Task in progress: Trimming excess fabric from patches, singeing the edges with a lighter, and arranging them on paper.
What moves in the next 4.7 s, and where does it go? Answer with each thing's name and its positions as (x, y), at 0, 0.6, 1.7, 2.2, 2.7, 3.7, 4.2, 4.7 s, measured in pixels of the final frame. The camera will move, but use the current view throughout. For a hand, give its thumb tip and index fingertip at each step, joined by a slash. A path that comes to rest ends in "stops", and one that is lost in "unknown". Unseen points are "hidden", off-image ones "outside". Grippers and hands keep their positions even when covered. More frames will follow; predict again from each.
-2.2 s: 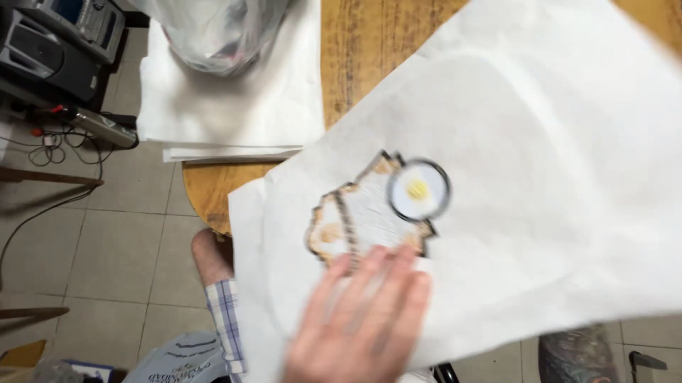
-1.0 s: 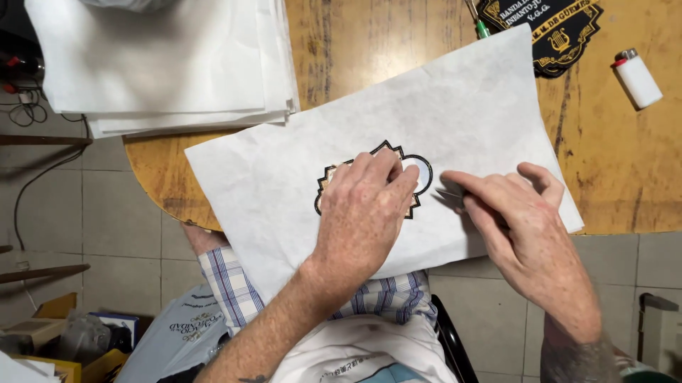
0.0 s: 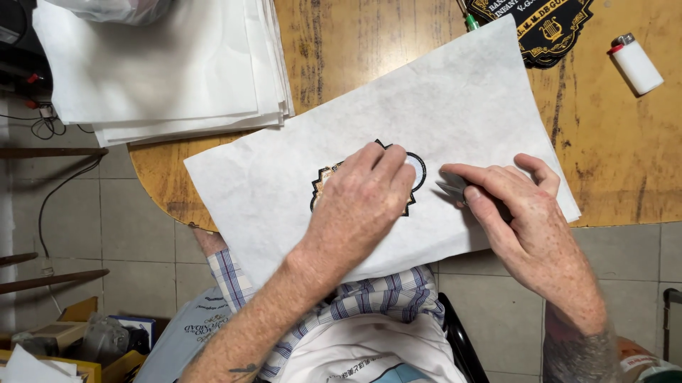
white backing sheet with embroidered patch: (384, 165) (384, 165) (387, 172) (385, 173) (373, 178) (373, 178) (330, 197) (428, 155)
metal thread snips: (460, 191) (461, 190) (428, 190) (432, 185) (454, 167) hidden hidden (528, 111)
left hand: (394, 178)/(397, 185) (391, 180)/(395, 176) (386, 177)/(384, 177) (381, 170)/(384, 168) outside (271, 97)/(276, 123) (282, 265)/(232, 215) (178, 361)/(222, 336)
right hand: (470, 196)/(445, 172) (469, 192)/(458, 179) (417, 199)/(416, 176) (419, 194)/(419, 170) (433, 166)/(445, 145) unknown

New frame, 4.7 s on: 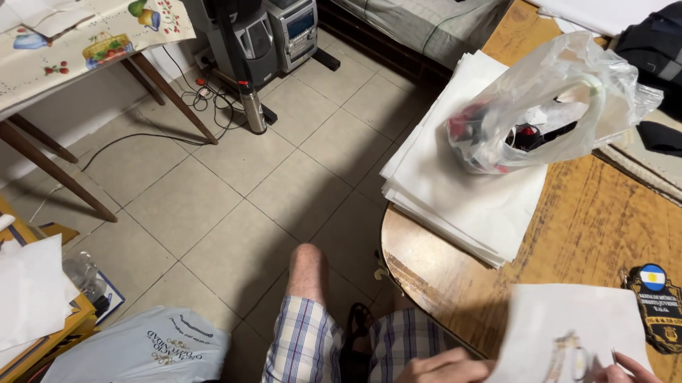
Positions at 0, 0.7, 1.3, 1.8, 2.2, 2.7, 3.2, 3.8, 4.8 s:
white backing sheet with embroidered patch: (570, 351) (536, 306) (533, 323) (534, 323) (540, 323) (534, 325) (550, 322) (547, 323) (552, 334)
metal thread snips: (618, 367) (592, 356) (571, 352) (575, 348) (577, 346) (576, 344) (577, 343) (548, 314) (571, 322)
left hand: (482, 380)/outside (470, 289)/(487, 269) (509, 360)/(497, 336) (517, 295)/(508, 290) (520, 290)/(520, 289) (501, 296)/(504, 288) (527, 282)/(528, 279) (527, 285)/(520, 283) (631, 238)/(630, 232)
right hand: (612, 362)/(606, 353) (584, 351)/(595, 339) (557, 353)/(563, 331) (562, 348)/(565, 328) (565, 346)/(566, 326) (565, 346)/(565, 326) (566, 344)/(565, 324) (540, 321)/(545, 299) (549, 313)/(559, 294)

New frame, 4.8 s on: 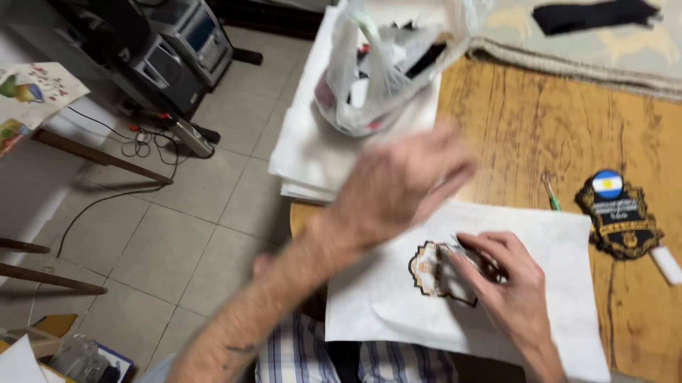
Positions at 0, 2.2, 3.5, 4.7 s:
white backing sheet with embroidered patch: (460, 279) (435, 280) (466, 269) (463, 272)
metal thread snips: (475, 261) (555, 323) (482, 286) (446, 296)
left hand: (470, 167)/(465, 162) (334, 250)/(335, 200) (421, 283)/(424, 282) (418, 277)/(417, 284)
right hand: (453, 259)/(459, 236) (565, 326)/(534, 290) (471, 293)/(470, 268) (442, 302)/(441, 286)

